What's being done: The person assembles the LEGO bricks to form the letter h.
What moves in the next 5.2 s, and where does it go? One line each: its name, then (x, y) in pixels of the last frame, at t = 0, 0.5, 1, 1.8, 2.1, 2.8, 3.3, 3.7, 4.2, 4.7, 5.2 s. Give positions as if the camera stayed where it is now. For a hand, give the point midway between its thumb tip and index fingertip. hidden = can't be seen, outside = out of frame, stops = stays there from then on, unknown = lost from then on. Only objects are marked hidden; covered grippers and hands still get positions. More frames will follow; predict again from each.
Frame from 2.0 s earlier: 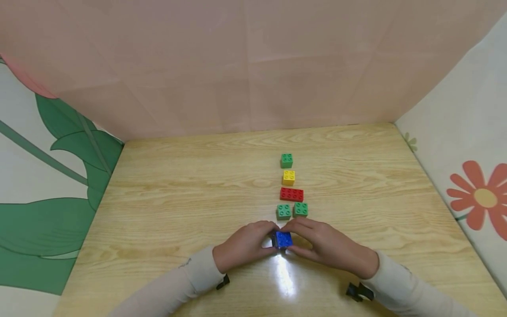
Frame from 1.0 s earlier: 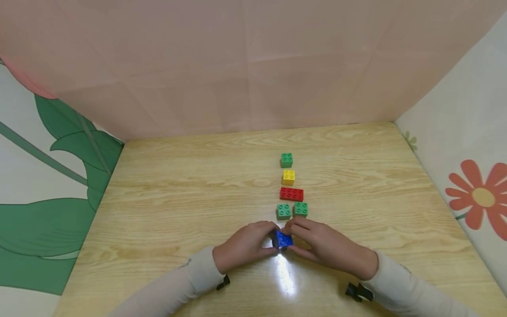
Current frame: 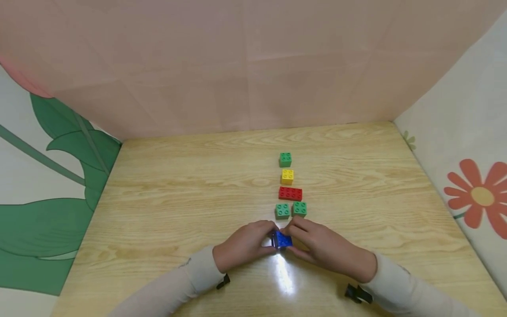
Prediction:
blue square LEGO brick: (283, 240) (283, 239) (282, 239) (282, 239) (282, 239) (281, 240) (281, 240) (281, 241) (280, 239) (276, 235) (262, 225)
blue square LEGO brick: (274, 241) (274, 242) (274, 242) (274, 242) (273, 242) hidden hidden hidden hidden (275, 244) (263, 234)
left hand: (289, 242) (288, 243) (288, 243) (288, 243) (288, 244) (289, 243) (289, 244) (288, 244) (287, 244) (284, 239) (271, 230)
right hand: (295, 244) (293, 244) (293, 244) (293, 244) (292, 244) (291, 245) (291, 245) (291, 246) (290, 244) (294, 231) (306, 217)

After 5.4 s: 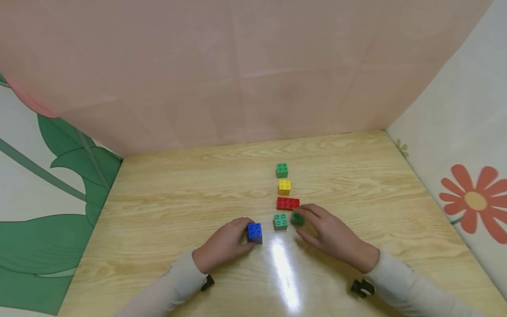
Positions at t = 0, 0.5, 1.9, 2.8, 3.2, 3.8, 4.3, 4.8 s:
blue square LEGO brick: (254, 231) (240, 219) hidden (236, 216) stops
blue square LEGO brick: (256, 240) (243, 228) hidden (238, 225) stops
green square LEGO brick: (297, 218) (298, 215) (299, 217) (296, 217) (294, 217) (287, 220) (285, 224) (285, 225)
green square LEGO brick: (280, 222) (280, 222) (280, 222) (280, 222) (280, 222) (280, 227) (280, 232) (280, 233)
left hand: (264, 236) (251, 225) (275, 207) (290, 221) (288, 220) (291, 226) (291, 229) (291, 231)

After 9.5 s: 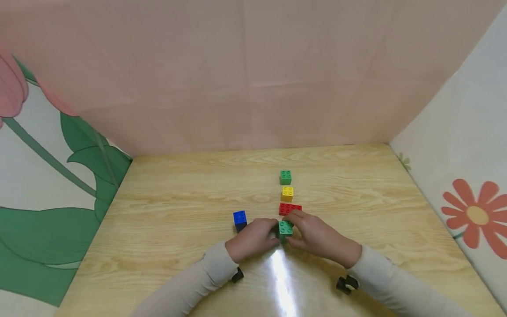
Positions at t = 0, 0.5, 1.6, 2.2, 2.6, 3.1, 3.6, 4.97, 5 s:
blue square LEGO brick: (240, 218) (240, 218) (240, 218) (240, 218) (239, 218) (240, 218) (241, 219) (256, 224) (256, 224)
blue square LEGO brick: (241, 227) (241, 227) hidden hidden (242, 228) (242, 227) (243, 229) (258, 234) (259, 234)
left hand: (290, 238) (298, 230) (268, 213) (261, 215) (256, 218) (255, 220) (256, 222) (271, 229) (271, 229)
right hand: (294, 232) (295, 231) (306, 215) (307, 211) (307, 212) (306, 211) (304, 212) (298, 216) (297, 217)

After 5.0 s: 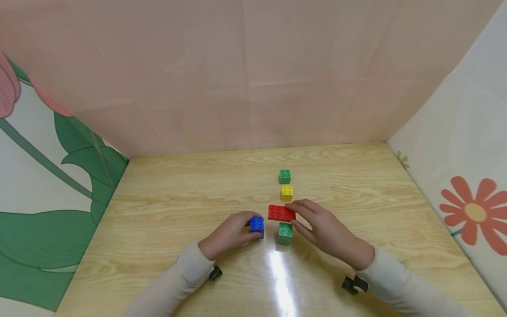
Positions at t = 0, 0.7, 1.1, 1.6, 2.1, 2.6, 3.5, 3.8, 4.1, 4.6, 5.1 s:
red rectangular LEGO brick: (281, 213) (276, 221) (274, 223) stops
right hand: (298, 216) (292, 224) (290, 226) (288, 227) stops

